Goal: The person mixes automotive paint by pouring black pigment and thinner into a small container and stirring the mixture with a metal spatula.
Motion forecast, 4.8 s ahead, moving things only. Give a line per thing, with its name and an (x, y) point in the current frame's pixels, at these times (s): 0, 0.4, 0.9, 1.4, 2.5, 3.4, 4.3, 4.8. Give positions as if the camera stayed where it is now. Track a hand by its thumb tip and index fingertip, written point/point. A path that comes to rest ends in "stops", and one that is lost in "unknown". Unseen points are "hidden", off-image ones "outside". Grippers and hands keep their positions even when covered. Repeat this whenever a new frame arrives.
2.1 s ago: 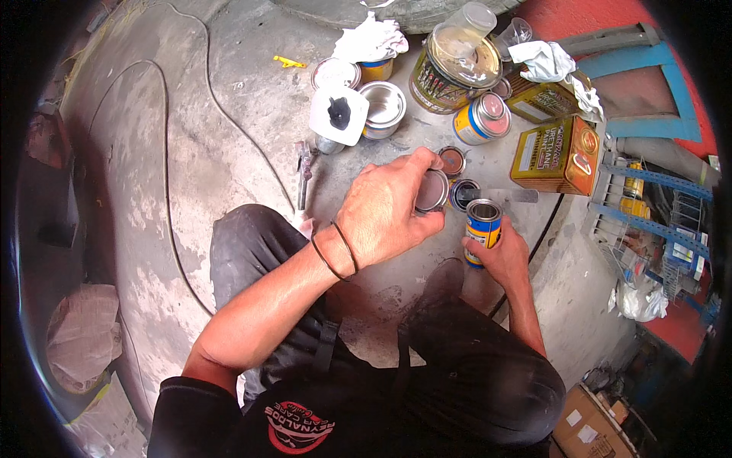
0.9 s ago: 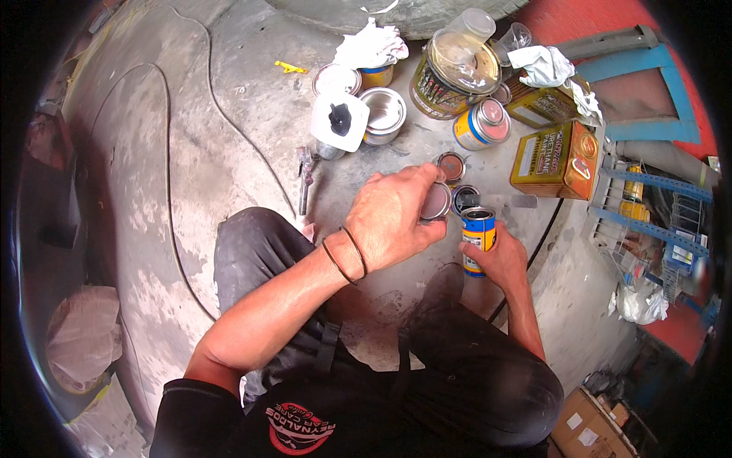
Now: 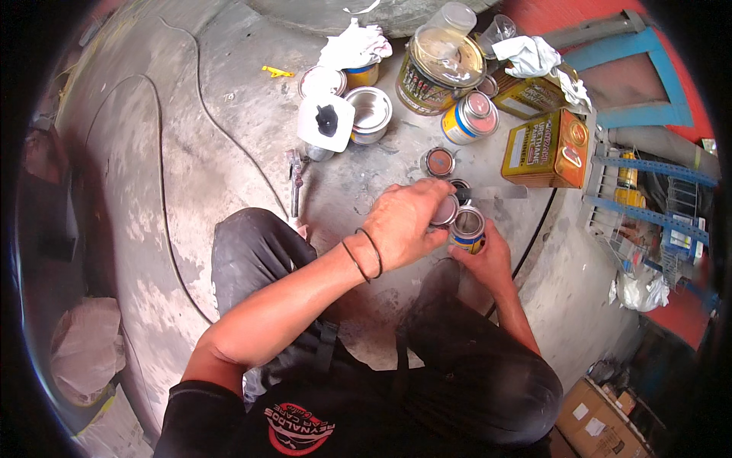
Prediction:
small blue and yellow tin: (467, 231) (467, 246) (449, 204) (438, 123) (426, 117) stops
small round metal lid: (443, 210) (462, 236) (442, 192) (437, 117) (427, 111) stops
small open can of black paint: (457, 191) (457, 191) (457, 191) (457, 191) (458, 204) (436, 157) (458, 138) (456, 145)
metal spatula: (498, 192) (498, 192) (498, 192) (490, 198) (494, 189) (469, 74) (468, 101) (486, 103)
gold rectangular paint thinner can: (546, 150) (546, 150) (546, 150) (546, 150) (546, 150) (564, 171) (555, 160) (581, 168)
left hand: (440, 231)/(445, 192) (440, 251)/(460, 222) (421, 219)/(428, 185) (422, 133)/(431, 111) (439, 219)/(458, 184) (446, 186)/(411, 120) (459, 164)/(451, 112) (456, 171)/(448, 118)
right hand: (452, 249)/(470, 220) (440, 257)/(461, 215) (436, 254)/(450, 213) (474, 202)/(472, 191) (484, 196)/(484, 193) (559, 220)/(605, 185) (550, 235)/(593, 152) (549, 240)/(548, 171)

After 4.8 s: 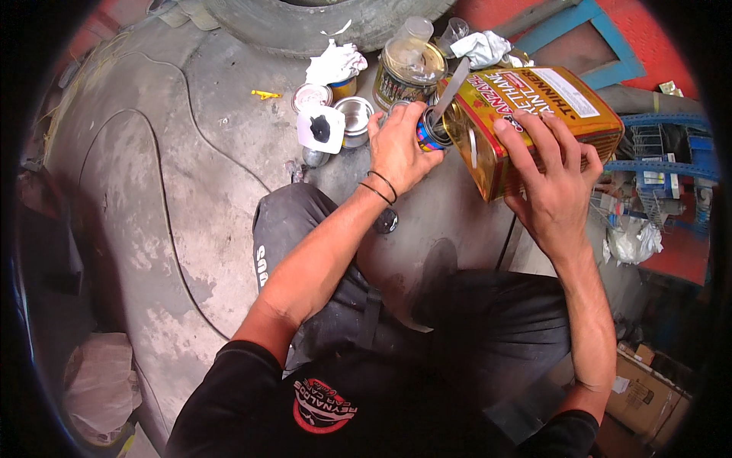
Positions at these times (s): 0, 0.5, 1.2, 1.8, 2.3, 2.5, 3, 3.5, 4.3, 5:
small open can of black paint: (433, 129) (431, 139) (437, 142) (441, 147) (448, 153) (452, 156) (453, 156) (465, 147) (413, 131) (409, 135)
metal spatula: (451, 92) (444, 104) (451, 109) (454, 115) (456, 127) (457, 129) (459, 135) (505, 130) (452, 119) (429, 112)
gold rectangular paint thinner can: (532, 124) (524, 133) (531, 140) (537, 147) (546, 152) (551, 153) (550, 156) (527, 162) (515, 127) (525, 107)
left hand: (437, 153)/(424, 111) (431, 159)/(424, 120) (435, 161)/(428, 123) (436, 167)/(432, 127) (436, 174)/(435, 133) (436, 174)/(437, 133) (439, 179)/(440, 137) (457, 170)/(458, 129) (421, 170)/(397, 117) (423, 164)/(407, 114)
right hand: (522, 187)/(501, 125) (512, 185)/(485, 137) (511, 192)/(488, 140) (516, 191)/(494, 146) (514, 198)/(498, 155) (516, 194)/(499, 156) (514, 191)/(501, 151) (544, 204)/(561, 141) (514, 139)/(542, 141) (432, 137)/(427, 114)

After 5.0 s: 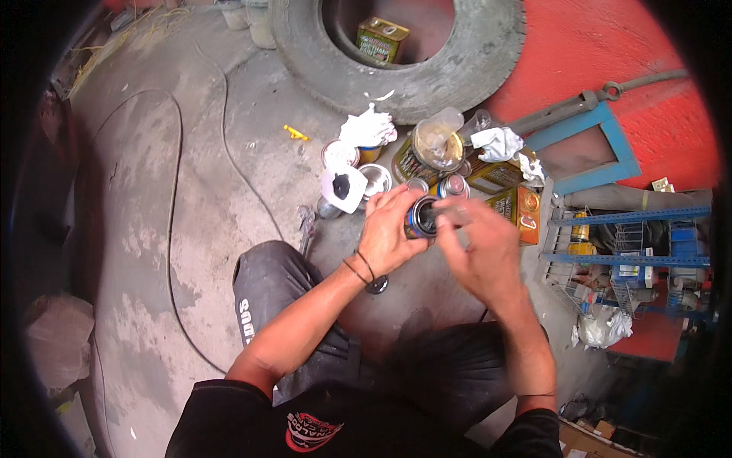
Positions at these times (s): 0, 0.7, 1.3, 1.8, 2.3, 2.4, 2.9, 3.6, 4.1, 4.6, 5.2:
small open can of black paint: (423, 218) (404, 216) (406, 219) (409, 219) (404, 216) (405, 218) (411, 218) (415, 226) (426, 217) (416, 208) (419, 207)
metal spatula: (451, 213) (447, 217) (448, 212) (450, 214) (444, 212) (447, 209) (451, 209) (459, 213) (477, 204) (450, 198) (453, 190)
left hand: (425, 241)/(422, 195) (401, 241)/(400, 192) (403, 244)/(403, 196) (407, 244)/(405, 198) (406, 243)/(403, 197) (407, 244)/(404, 197) (412, 246)/(409, 198) (412, 251)/(416, 203) (423, 244)/(424, 198) (416, 241)/(409, 189) (417, 238)/(413, 188)
right hand: (443, 225)/(443, 206) (445, 224)/(440, 209) (445, 218)/(439, 206) (448, 218)/(441, 206) (443, 218)/(439, 204) (443, 219)/(438, 205) (450, 212)/(450, 199) (456, 218)/(447, 211) (473, 209)/(461, 197) (450, 198)/(441, 191) (454, 191)/(450, 178)

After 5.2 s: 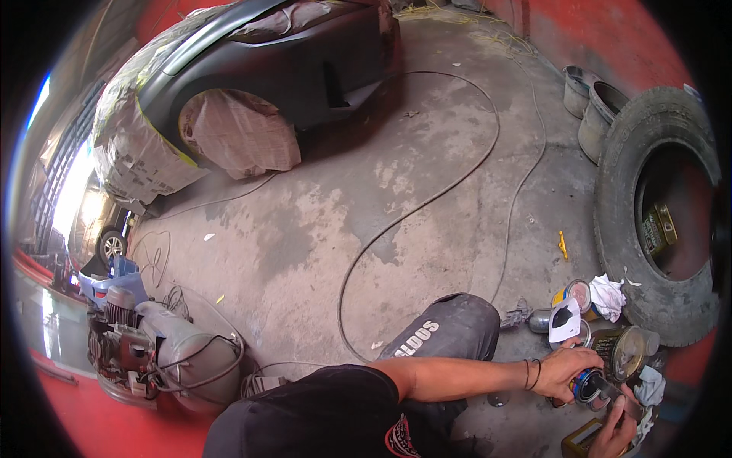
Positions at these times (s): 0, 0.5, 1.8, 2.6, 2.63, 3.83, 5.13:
small open can of black paint: (588, 386) (578, 390) (572, 400) (568, 397) (569, 397) (569, 398) (579, 404)
metal spatula: (618, 396) (611, 402) (601, 419) (598, 422) (600, 420) (591, 423) (616, 418)
left hand: (565, 403)/(598, 371) (557, 405)/(590, 376) (554, 414)/(586, 387) (551, 411)/(584, 383) (550, 411)/(584, 383) (549, 411)/(584, 386) (559, 419)/(592, 385)
right hand: (618, 398)/(622, 388) (606, 402)/(607, 395) (598, 420)/(603, 411) (588, 418)/(596, 410) (590, 417)/(598, 409) (584, 422)/(588, 416) (560, 414)/(606, 395)

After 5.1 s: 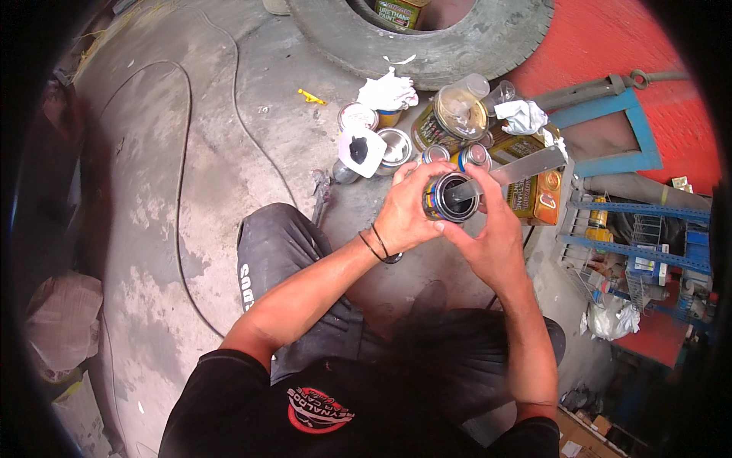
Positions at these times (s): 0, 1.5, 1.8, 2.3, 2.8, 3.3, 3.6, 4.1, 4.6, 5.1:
small open can of black paint: (452, 198) (508, 175) (492, 156) (484, 169) (495, 169) (499, 174) (501, 176) (500, 178) stops
metal spatula: (510, 173) (561, 152) (538, 120) (491, 119) (480, 109) (472, 113) (471, 115) (465, 119) (459, 122) (455, 126)
metal spray gun with cup: (323, 188) (331, 172) (365, 195) (386, 179) (398, 177) (404, 175) (403, 169) (400, 167) (406, 168) (409, 169)
white paper cone strainer: (360, 150) (375, 163) (413, 195) (457, 185) (471, 177) (474, 175) (472, 170) (473, 170) (478, 171) (482, 174)
left hand: (452, 225)/(445, 170) (327, 181)/(315, 177) (363, 208)/(352, 203) (389, 192)/(373, 183) (402, 190)/(387, 185) (407, 187)/(393, 181) (408, 183)/(392, 177) (404, 179)/(389, 172) (411, 181)/(394, 173) (413, 182)/(397, 172)
right hand: (442, 225)/(469, 167) (493, 201)/(524, 142) (490, 184)/(500, 122) (497, 197)/(471, 136) (515, 198)/(479, 133) (517, 196)/(480, 138) (520, 195)/(483, 139) (525, 195)/(480, 136) (507, 173)/(486, 144) (508, 177)/(490, 151)

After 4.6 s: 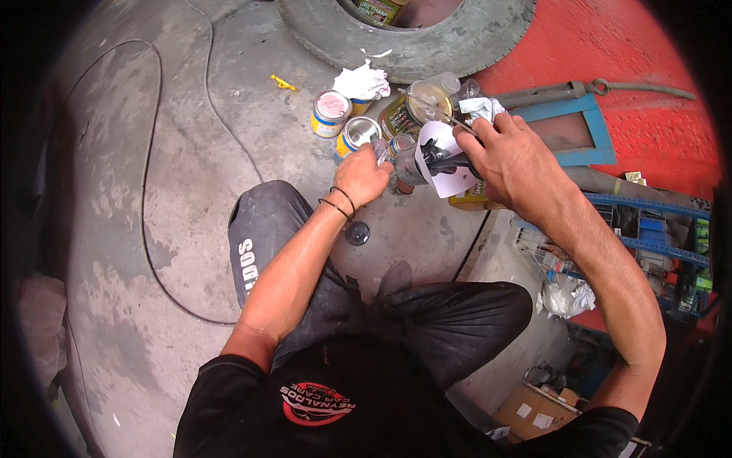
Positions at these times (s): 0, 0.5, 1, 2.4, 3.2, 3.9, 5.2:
small open can of black paint: (476, 165) (476, 166) (482, 170) (506, 184) (442, 179) hidden (446, 178)
metal spatula: (440, 113) (437, 117) (451, 122) (562, 186) (478, 179) (496, 181) hidden
metal spray gun with cup: (383, 152) (385, 154) (390, 156) (361, 154) (317, 180) (358, 146) (388, 150)
white paper cone strainer: (444, 159) (447, 161) (449, 165) (413, 155) (365, 159) (417, 151) (471, 157)
left hand: (385, 165)/(368, 158) (387, 166)/(370, 157) (391, 169)/(372, 160) (367, 164)/(353, 151) (329, 168)/(326, 162) (361, 157)/(348, 146) (390, 157)/(372, 153)
right hand: (481, 159)/(464, 134) (482, 162)/(468, 140) (487, 165)/(476, 144) (520, 199)/(545, 166) (437, 190)/(462, 165) (439, 162)/(443, 159) (486, 173)/(480, 170)

